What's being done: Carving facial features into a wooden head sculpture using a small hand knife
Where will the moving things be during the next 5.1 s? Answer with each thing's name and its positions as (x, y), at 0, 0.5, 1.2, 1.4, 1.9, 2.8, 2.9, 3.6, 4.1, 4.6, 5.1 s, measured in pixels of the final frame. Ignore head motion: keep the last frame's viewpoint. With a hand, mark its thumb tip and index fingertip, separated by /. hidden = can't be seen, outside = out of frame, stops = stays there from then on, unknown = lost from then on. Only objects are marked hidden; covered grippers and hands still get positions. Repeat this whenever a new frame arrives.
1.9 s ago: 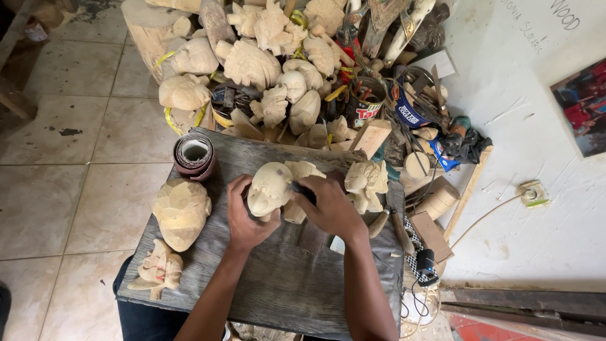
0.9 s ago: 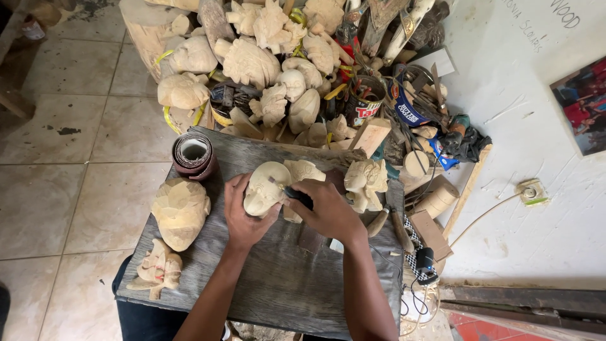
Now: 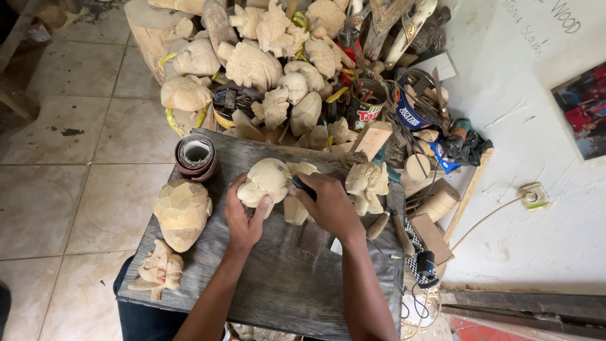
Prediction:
right hand: (293, 187)/(293, 173) (297, 186)/(295, 165) (292, 194)/(285, 170) (297, 188)/(293, 165) (292, 194)/(284, 171) (298, 188)/(294, 166) (294, 196)/(287, 173) (295, 202)/(286, 178) (296, 190)/(293, 167) (294, 200)/(286, 177) (295, 194)/(287, 169)

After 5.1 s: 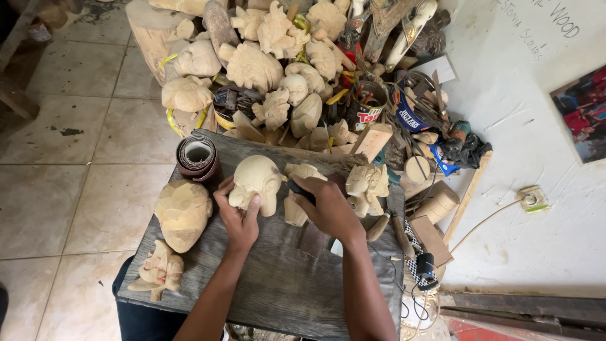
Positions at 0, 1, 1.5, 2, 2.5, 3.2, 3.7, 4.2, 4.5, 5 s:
black pen-shaped carving tool: (302, 191) (301, 193) (303, 190) (300, 192) (300, 193) (300, 193) (296, 200) stops
left hand: (256, 194)/(237, 185) (255, 197)/(236, 186) (256, 197)/(237, 186) (236, 196)/(231, 183) (233, 195)/(229, 183) stops
right hand: (295, 195)/(287, 171) (294, 199)/(287, 174) (294, 194)/(291, 172) (293, 195)/(288, 171) (289, 200)/(285, 178) (291, 200)/(286, 176) (289, 209)/(281, 184) (287, 203)/(280, 180) (283, 204)/(278, 182) (288, 202)/(283, 182)

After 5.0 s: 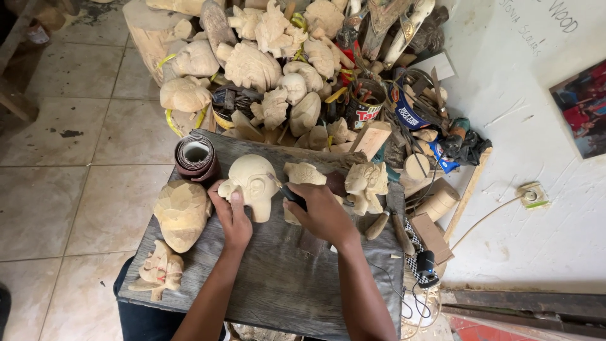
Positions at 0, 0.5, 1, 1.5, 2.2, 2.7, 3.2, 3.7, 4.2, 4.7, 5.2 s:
smooth carved wooden head: (252, 183) (251, 181) (251, 181) (256, 179) (257, 183) (256, 186) (260, 184) (259, 180) (262, 181) (263, 181) (267, 183)
black pen-shaped carving tool: (294, 197) (292, 205) (293, 209) (298, 191) (297, 190) (298, 188) (296, 196) (299, 188) (304, 187) stops
left hand: (232, 192)/(229, 182) (231, 192)/(228, 182) (231, 191)/(228, 182) (258, 193)/(229, 179) (274, 199)/(238, 171) (277, 202)/(236, 169) (283, 206)/(241, 168) (282, 201)/(238, 171) (283, 203)/(241, 169) (282, 203)/(241, 168) (285, 206)/(247, 169)
right hand: (288, 201)/(283, 181) (285, 212)/(279, 194) (287, 218)/(277, 199) (288, 200)/(289, 178) (288, 196)/(289, 181) (290, 189)/(286, 171) (286, 197)/(281, 178) (291, 195)/(294, 182) (297, 190)/(292, 173) (301, 191)/(295, 173) (301, 186)/(296, 170)

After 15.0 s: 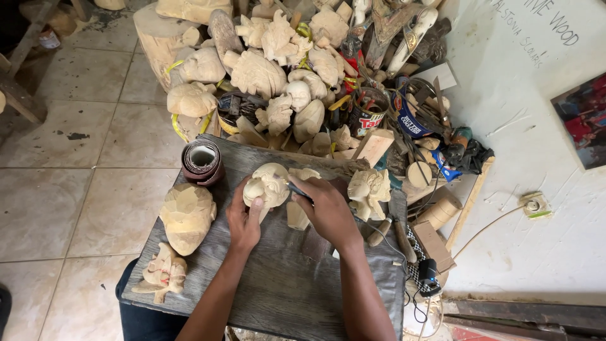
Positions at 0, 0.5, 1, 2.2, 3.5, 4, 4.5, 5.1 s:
black pen-shaped carving tool: (300, 192) (301, 191) (301, 197) (295, 199) (291, 202) stops
left hand: (253, 197)/(250, 176) (274, 200)/(253, 176) (274, 199)/(249, 174) (271, 197)/(242, 174) (268, 198)/(241, 176) (268, 198)/(242, 176) (265, 196)/(240, 175) (264, 196)/(242, 174)
right hand: (294, 194)/(287, 168) (295, 193)/(287, 169) (297, 198)/(289, 174) (293, 205)/(289, 183) (286, 211)/(275, 187) stops

